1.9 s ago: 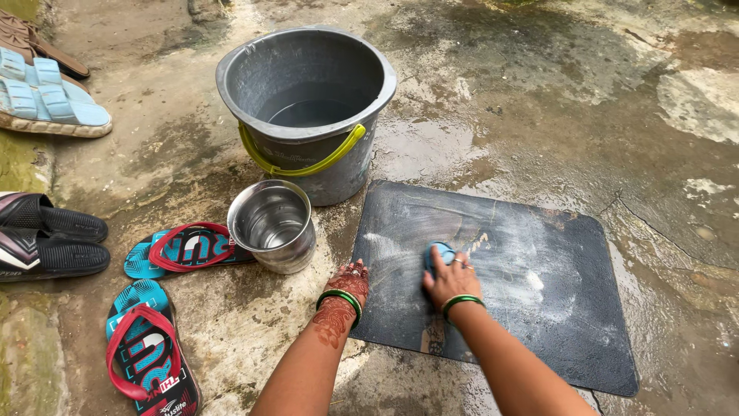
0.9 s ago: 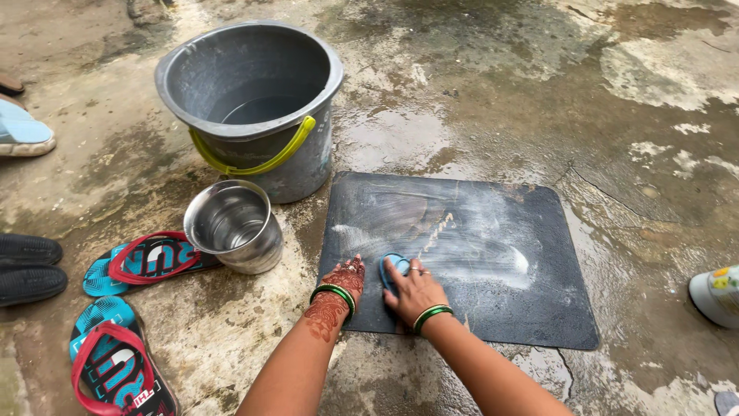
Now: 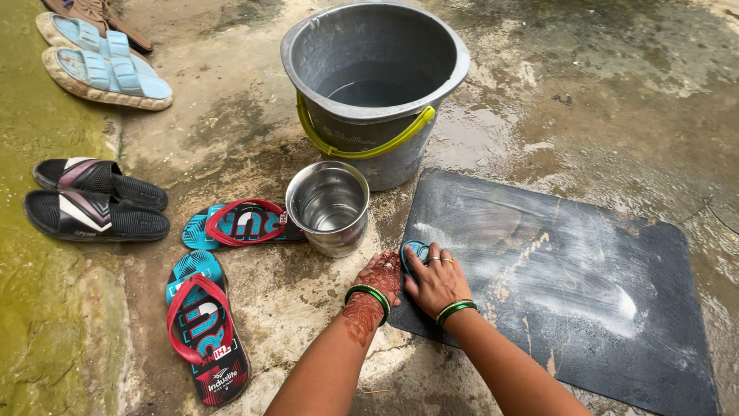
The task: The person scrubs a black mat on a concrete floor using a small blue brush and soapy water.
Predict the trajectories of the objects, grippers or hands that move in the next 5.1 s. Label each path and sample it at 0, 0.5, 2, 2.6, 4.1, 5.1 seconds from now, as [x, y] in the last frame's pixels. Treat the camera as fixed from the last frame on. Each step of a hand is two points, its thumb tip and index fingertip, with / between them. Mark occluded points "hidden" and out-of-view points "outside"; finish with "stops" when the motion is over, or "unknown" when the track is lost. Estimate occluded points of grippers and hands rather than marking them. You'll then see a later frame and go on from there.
small blue scrub brush: [416, 257] [429, 235] [555, 270] [506, 255] [600, 271] [552, 265]
left hand: [398, 304]/[399, 254] [402, 281]/[410, 258] [450, 263]/[464, 243] [463, 250]/[476, 229] [451, 260]/[464, 243] [425, 254]/[438, 233]
right hand: [409, 277]/[410, 245] [418, 252]/[424, 224] [534, 280]/[548, 257] [492, 270]/[504, 245] [578, 272]/[604, 258] [527, 272]/[551, 250]

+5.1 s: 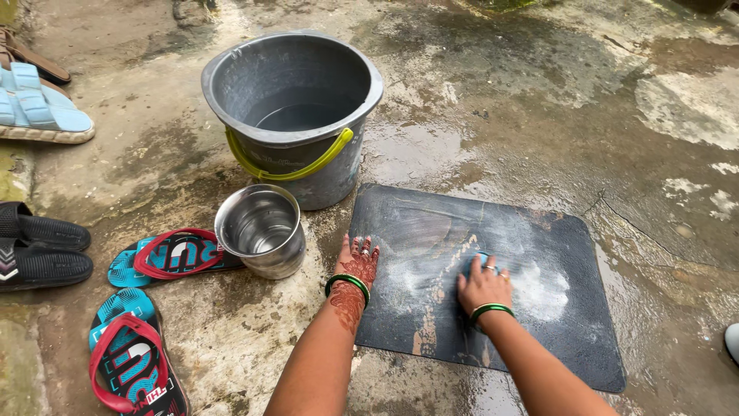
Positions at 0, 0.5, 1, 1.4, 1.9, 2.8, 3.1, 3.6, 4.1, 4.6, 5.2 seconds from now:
small blue scrub brush: [482, 266] [376, 261] [520, 266] [385, 268] [498, 266] [365, 262] [374, 250] [485, 230] [573, 284] [370, 265] [353, 246]
left hand: [366, 267]/[378, 245] [356, 269]/[361, 244] [354, 268]/[364, 246] [363, 272]/[369, 255] [354, 274]/[360, 262] [342, 317]/[350, 259] [345, 317]/[354, 255] [383, 300]/[377, 244] [381, 296]/[361, 246] [356, 312]/[344, 253] [349, 315]/[344, 263]
right hand: [461, 274]/[480, 251] [369, 280]/[373, 250] [501, 270]/[520, 254] [376, 285]/[386, 258] [481, 276]/[500, 255] [355, 285]/[356, 258] [364, 266]/[367, 242] [469, 239]/[484, 222] [552, 281]/[577, 274] [358, 286]/[363, 258] [352, 271]/[342, 242]

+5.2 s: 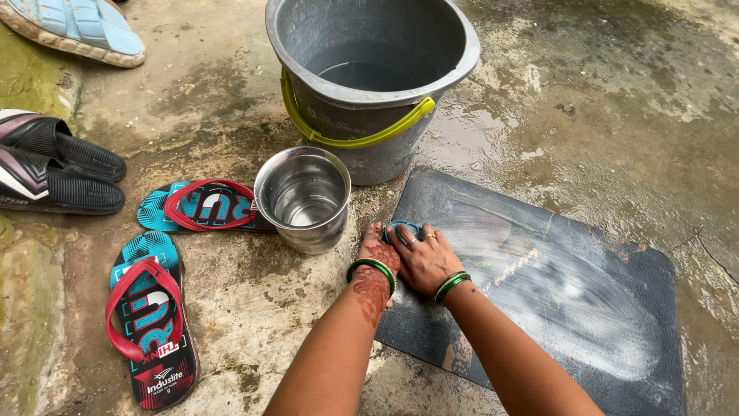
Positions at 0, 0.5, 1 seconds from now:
small blue scrub brush: [402, 235] [496, 218] [654, 320]
left hand: [384, 307]/[385, 248] [394, 285]/[397, 237] [385, 305]/[393, 251]
right hand: [397, 261]/[391, 228] [478, 229]/[490, 203] [625, 314]/[655, 306]

